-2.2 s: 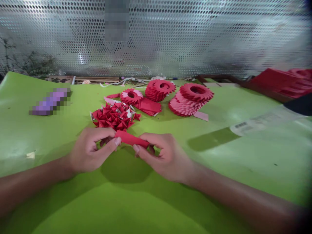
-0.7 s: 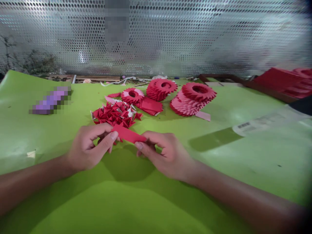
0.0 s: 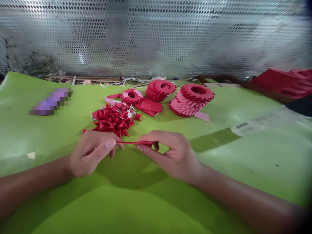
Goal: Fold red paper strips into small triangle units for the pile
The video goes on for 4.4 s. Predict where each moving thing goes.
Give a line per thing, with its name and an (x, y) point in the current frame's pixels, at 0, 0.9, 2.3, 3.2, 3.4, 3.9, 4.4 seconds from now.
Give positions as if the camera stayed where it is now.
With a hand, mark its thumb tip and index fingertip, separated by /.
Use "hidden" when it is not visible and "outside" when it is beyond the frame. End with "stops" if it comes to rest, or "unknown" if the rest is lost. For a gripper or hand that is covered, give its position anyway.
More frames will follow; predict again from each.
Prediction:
red paper strip: (133, 143) (127, 169) (130, 160) (131, 157) (131, 157) (131, 157) (130, 159)
left hand: (116, 137)/(118, 157) (130, 156)/(127, 163) (125, 157)/(117, 166) (125, 155)/(119, 164) (125, 154)/(123, 162) (126, 152)/(123, 161) (124, 155)/(121, 166)
right hand: (138, 145)/(134, 146) (133, 171)/(127, 174) (133, 158)/(135, 163) (136, 156)/(135, 163) (136, 157)/(135, 164) (135, 156)/(134, 162) (135, 159)/(135, 166)

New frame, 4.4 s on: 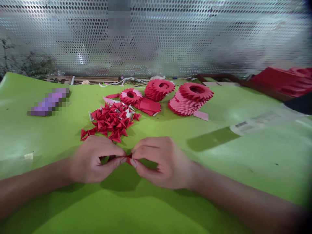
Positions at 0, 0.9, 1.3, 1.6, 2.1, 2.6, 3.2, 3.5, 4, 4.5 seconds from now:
red paper strip: (129, 159) (128, 149) (128, 151) (129, 154) (130, 148) (129, 144) (129, 142) (126, 153) (127, 150) (127, 146)
left hand: (122, 155)/(119, 166) (125, 149)/(125, 157) (124, 148)/(126, 154) (124, 150)/(122, 160) (123, 147)/(126, 153) (122, 144)/(125, 149) (122, 142)/(122, 147) (124, 147)/(125, 153) (120, 141)/(123, 150) (128, 149)/(116, 159)
right hand: (133, 159)/(133, 166) (131, 147)/(131, 150) (130, 150)/(130, 153) (131, 149)/(131, 156) (134, 142)/(129, 146) (135, 139)/(128, 143) (134, 138)/(130, 144) (131, 148)/(128, 154) (135, 148)/(131, 152) (131, 156)/(125, 142)

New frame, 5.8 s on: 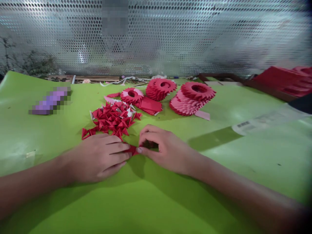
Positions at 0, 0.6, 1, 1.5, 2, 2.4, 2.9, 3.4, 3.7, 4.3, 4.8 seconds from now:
red paper strip: (133, 150) (134, 150) (133, 150) (133, 150) (134, 149) (134, 149) (134, 148) (129, 141) (129, 144) (129, 156) (127, 161)
left hand: (126, 161)/(133, 155) (126, 161)/(134, 155) (125, 162)/(133, 157) (127, 164)/(135, 156) (126, 162)/(134, 157) (126, 162)/(134, 157) (125, 160)/(134, 156) (125, 155)/(124, 158) (129, 148)/(128, 158) (128, 153)/(122, 165) (127, 151)/(120, 165)
right hand: (136, 146)/(140, 149) (137, 144)/(140, 147) (136, 144)/(140, 147) (136, 144)/(140, 147) (135, 146)/(137, 142) (137, 147)/(135, 141) (137, 146)/(135, 138) (134, 147)/(137, 152) (129, 156)/(134, 161) (139, 152)/(132, 152) (136, 158)/(132, 157)

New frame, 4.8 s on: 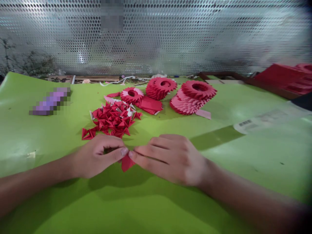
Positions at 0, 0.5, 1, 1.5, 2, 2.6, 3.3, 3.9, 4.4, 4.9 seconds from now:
red paper strip: (128, 161) (127, 161) (128, 160) (127, 157) (127, 161) (128, 157) (129, 152) (133, 148) stops
left hand: (127, 150)/(120, 165) (129, 151)/(116, 166) (128, 150)/(115, 165) (125, 148)/(113, 166) (126, 150)/(115, 166) (123, 147)/(118, 161) (130, 159)/(125, 156) (123, 149)/(127, 156) (129, 154)/(120, 164) (128, 151)/(121, 162)
right hand: (136, 157)/(132, 156) (127, 155)/(129, 163) (128, 155)/(130, 163) (134, 152)/(138, 163) (130, 155)/(136, 162) (133, 162)/(129, 158) (134, 151)/(138, 158) (135, 146)/(143, 156) (134, 144)/(141, 154) (132, 147)/(138, 157)

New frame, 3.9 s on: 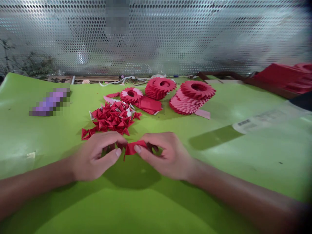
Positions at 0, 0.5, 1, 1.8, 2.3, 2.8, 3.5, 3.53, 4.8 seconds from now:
red paper strip: (133, 148) (133, 148) (131, 150) (127, 153) (130, 151) (132, 154) (129, 141) (129, 142) (125, 148)
left hand: (123, 149)/(126, 156) (128, 154)/(120, 164) (127, 152)/(120, 162) (123, 149)/(122, 163) (127, 149)/(125, 162) (124, 148)/(133, 149) (125, 144)/(128, 138) (126, 144)/(129, 139) (123, 148)/(124, 147)
right hand: (134, 146)/(142, 156) (133, 144)/(141, 154) (132, 147)/(138, 157) (131, 147)/(131, 151) (132, 146)/(130, 148) (135, 149)/(134, 152) (126, 153)/(127, 147) (126, 152)/(128, 147) (133, 160)/(128, 159)

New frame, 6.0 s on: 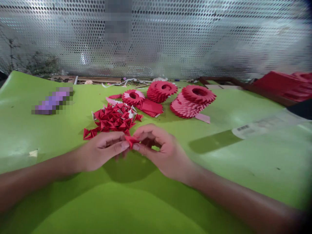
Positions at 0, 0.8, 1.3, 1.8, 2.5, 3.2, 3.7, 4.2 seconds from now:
red paper strip: (131, 141) (130, 148) (130, 152) (127, 153) (132, 146) (131, 153) (131, 157) (130, 153)
left hand: (131, 143)/(127, 152) (130, 149)/(120, 160) (129, 159)/(119, 164) (131, 160)/(118, 156) (122, 148)/(130, 139) (123, 150)/(116, 160) (122, 154)/(124, 157) (122, 149)/(122, 154)
right hand: (131, 145)/(131, 139) (132, 144)/(133, 153) (131, 147)/(132, 155) (128, 152)/(134, 158) (139, 143)/(141, 151) (128, 148)/(131, 156) (128, 157)/(130, 159) (131, 155)/(129, 157)

